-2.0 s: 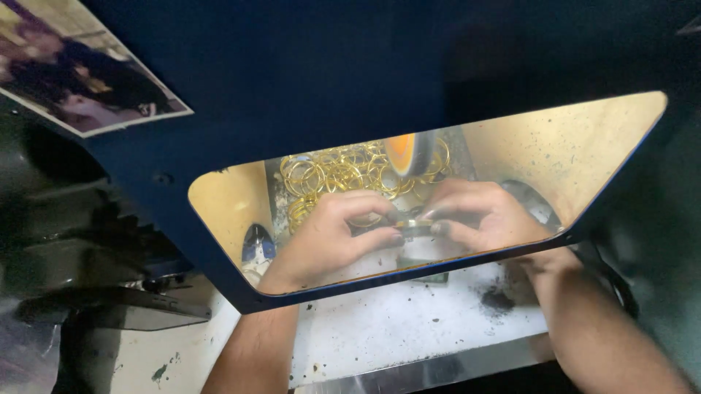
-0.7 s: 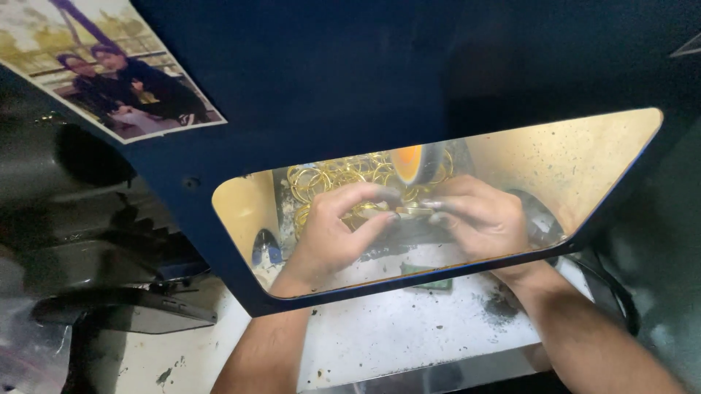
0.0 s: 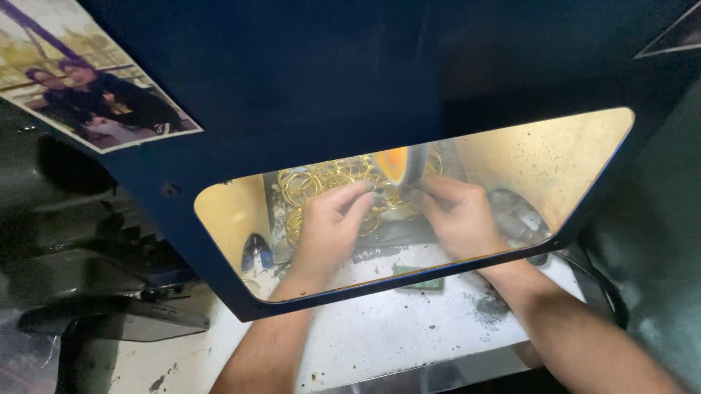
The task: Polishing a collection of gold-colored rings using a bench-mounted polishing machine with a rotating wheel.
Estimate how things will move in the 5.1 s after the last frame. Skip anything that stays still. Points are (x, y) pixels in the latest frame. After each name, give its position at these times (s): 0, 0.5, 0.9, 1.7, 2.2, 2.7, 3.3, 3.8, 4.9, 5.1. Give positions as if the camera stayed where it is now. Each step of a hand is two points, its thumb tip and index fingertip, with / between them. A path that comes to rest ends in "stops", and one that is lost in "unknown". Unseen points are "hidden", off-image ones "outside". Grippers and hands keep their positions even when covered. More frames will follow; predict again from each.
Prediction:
gold bangle ring: (394, 198) (394, 197) (397, 210) (403, 199) (399, 212) (401, 270) (397, 232) (397, 200) (404, 203) (405, 205)
left hand: (375, 197)/(378, 186) (373, 193)/(379, 183) (379, 213)/(386, 193) (385, 201)/(389, 190) (374, 207)/(386, 199) (396, 262)/(402, 258) (393, 223)/(394, 218) (386, 184)/(383, 179) (393, 190)/(385, 190) (392, 192)/(388, 190)
right hand: (412, 195)/(400, 183) (409, 192)/(400, 187) (417, 215)/(411, 209) (425, 195)/(416, 181) (410, 230)/(405, 217) (415, 301)/(417, 301) (414, 254)/(392, 239) (395, 214)/(394, 194) (404, 203)/(405, 199) (407, 201)/(408, 198)

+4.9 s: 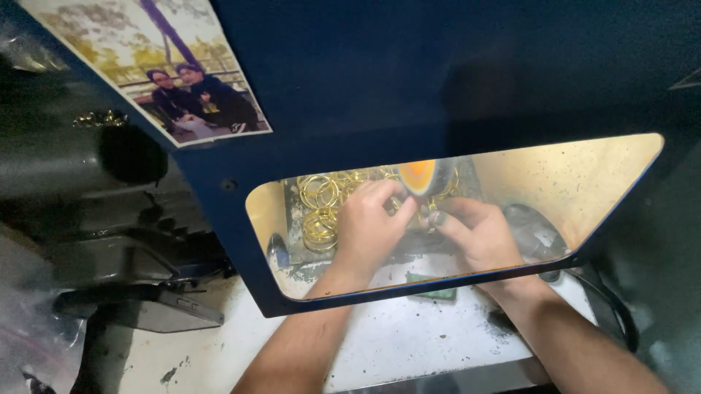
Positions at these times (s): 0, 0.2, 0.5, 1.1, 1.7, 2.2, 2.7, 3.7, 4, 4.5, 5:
gold bangle ring: (423, 214) (423, 217) (427, 219) (413, 210) (416, 210) (412, 205) (427, 208) (405, 202) (411, 221) (417, 214) (422, 209)
left hand: (413, 202)/(405, 201) (412, 203)/(407, 201) (413, 205)/(410, 203) (405, 199)/(400, 200) (406, 207)/(410, 199) (396, 193)/(401, 189) (405, 207)/(416, 199) (390, 194)/(404, 190) (395, 212)/(408, 203) (423, 232)/(420, 214) (407, 209)/(411, 201)
right hand: (424, 214)/(423, 211) (426, 213)/(426, 210) (433, 211)/(431, 209) (412, 208)/(412, 211) (423, 216)/(417, 203) (423, 204)/(418, 201) (439, 203)/(430, 190) (410, 206)/(405, 205) (417, 239)/(418, 225) (410, 236)/(408, 221) (439, 208)/(428, 195)

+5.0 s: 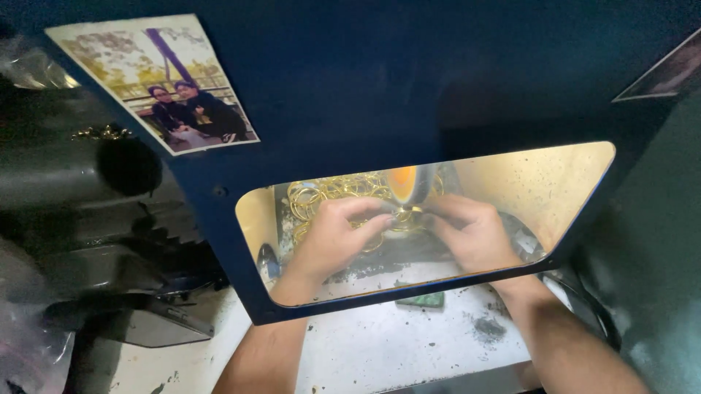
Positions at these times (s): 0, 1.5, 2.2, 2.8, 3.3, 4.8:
left hand: (391, 217)/(395, 209) (389, 207)/(390, 197) (397, 209)/(393, 205) (396, 208)/(389, 201) (397, 211)/(385, 198) (393, 210)/(383, 196)
right hand: (423, 216)/(412, 203) (416, 216)/(407, 206) (415, 240)/(397, 226) (427, 242)/(409, 230) (429, 245)/(409, 222) (422, 245)/(401, 230)

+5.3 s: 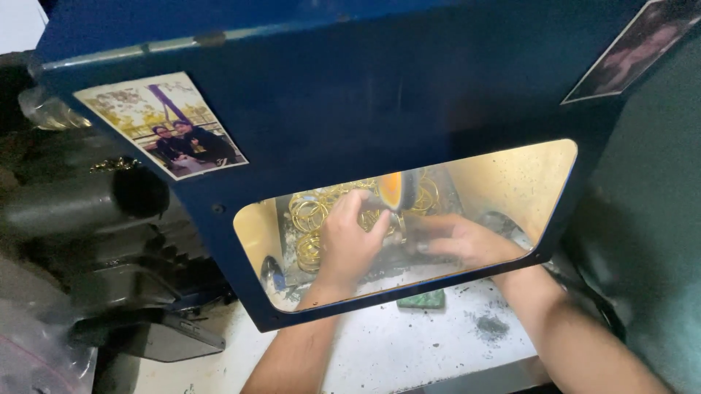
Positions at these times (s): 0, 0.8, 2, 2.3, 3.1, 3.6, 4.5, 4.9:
left hand: (386, 215)/(376, 205) (388, 214)/(391, 212) (393, 242)/(391, 237) (384, 221)/(391, 218) (386, 232)/(394, 228) (391, 234)/(395, 229) (392, 238)/(395, 235) (395, 236)/(393, 238)
right hand: (417, 246)/(397, 233) (417, 220)/(411, 205) (405, 236)/(412, 223) (406, 223)/(406, 212) (403, 226)/(415, 225) (396, 229)/(412, 228) (408, 233)/(412, 233) (404, 239)/(403, 228)

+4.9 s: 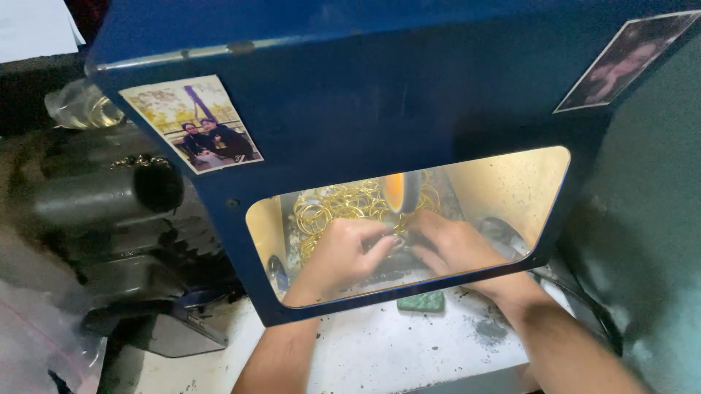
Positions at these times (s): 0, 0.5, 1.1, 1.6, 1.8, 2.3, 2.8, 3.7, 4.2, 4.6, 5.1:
gold bangle ring: (401, 232) (400, 229) (390, 225) (395, 233) (395, 233) (394, 234) (395, 234) (394, 234) (394, 234) (393, 236) (388, 219)
left hand: (396, 240)/(395, 242) (396, 242)/(398, 243) (373, 217)/(372, 204) (381, 233)/(391, 233) (385, 235)/(392, 236) (384, 236)/(391, 241) (383, 234)/(395, 224) (379, 231)/(389, 225) (387, 240)/(395, 223) (381, 236)/(389, 228) (383, 221)/(385, 215)
right hand: (405, 243)/(404, 233) (412, 247)/(402, 232) (409, 241)/(400, 230) (405, 237)/(400, 236) (408, 234)/(405, 235) (406, 234)/(403, 237) (408, 247)/(391, 229) (400, 240)/(397, 233) (400, 241)/(390, 230) (395, 242)/(389, 236) (394, 224)/(388, 222)

